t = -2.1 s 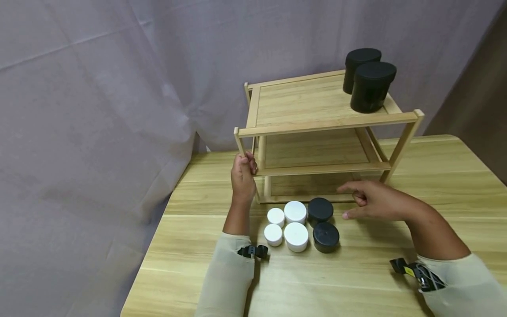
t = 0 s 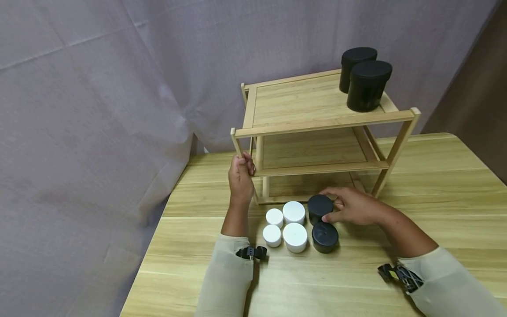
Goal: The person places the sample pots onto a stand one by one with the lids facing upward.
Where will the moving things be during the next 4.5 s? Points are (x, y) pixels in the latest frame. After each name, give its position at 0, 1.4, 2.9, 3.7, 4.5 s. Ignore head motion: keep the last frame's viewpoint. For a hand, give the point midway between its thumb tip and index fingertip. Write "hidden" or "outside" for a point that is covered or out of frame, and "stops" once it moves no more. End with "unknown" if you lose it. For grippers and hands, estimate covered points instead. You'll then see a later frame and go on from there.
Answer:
black lidded sample pot: (320, 209) (326, 198) (334, 188) (330, 192) (332, 171)
right hand: (327, 207) (332, 198) (339, 188) (335, 194) (338, 169)

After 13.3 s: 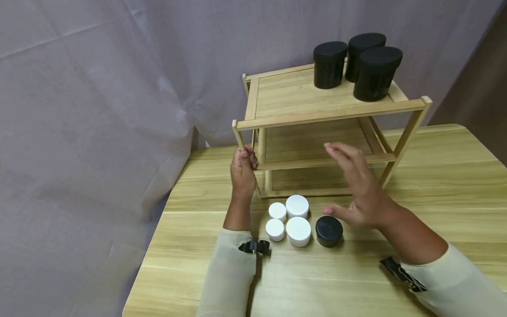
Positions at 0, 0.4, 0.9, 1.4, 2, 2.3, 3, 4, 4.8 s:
short black lidded sample pot: (329, 231) (329, 231) (329, 231) (329, 231) (329, 231) (329, 231) (330, 227) (326, 205) (328, 192)
right hand: (332, 178) (325, 195) (330, 211) (334, 223) (337, 230) (338, 230) (337, 225) (333, 204) (337, 191)

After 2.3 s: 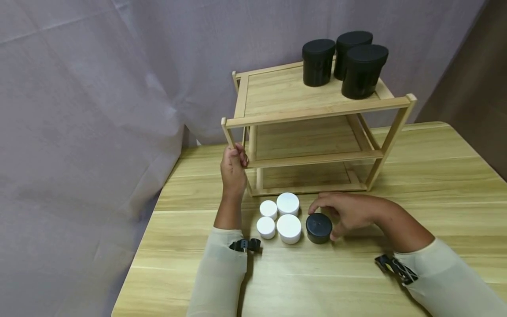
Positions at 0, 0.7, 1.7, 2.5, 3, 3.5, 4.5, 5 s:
short black lidded sample pot: (318, 228) (320, 224) (316, 202) (318, 189) (322, 177) (340, 167) (344, 158) (344, 137)
right hand: (328, 227) (327, 222) (323, 202) (326, 188) (331, 177) (348, 165) (354, 156) (354, 134)

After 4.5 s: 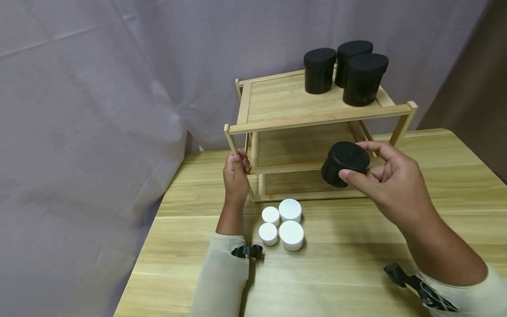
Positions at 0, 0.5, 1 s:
short black lidded sample pot: (345, 164) (346, 142) (334, 104)
right hand: (355, 162) (355, 140) (344, 105)

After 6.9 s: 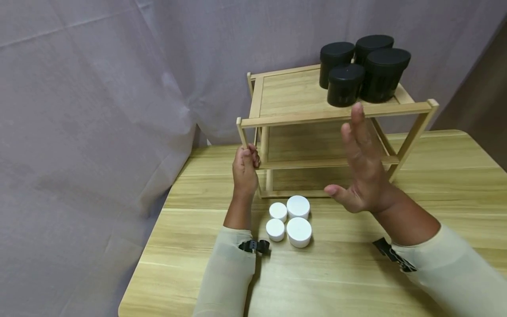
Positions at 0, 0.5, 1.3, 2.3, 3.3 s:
right hand: (342, 159) (325, 173) (314, 188) (306, 200) (311, 202)

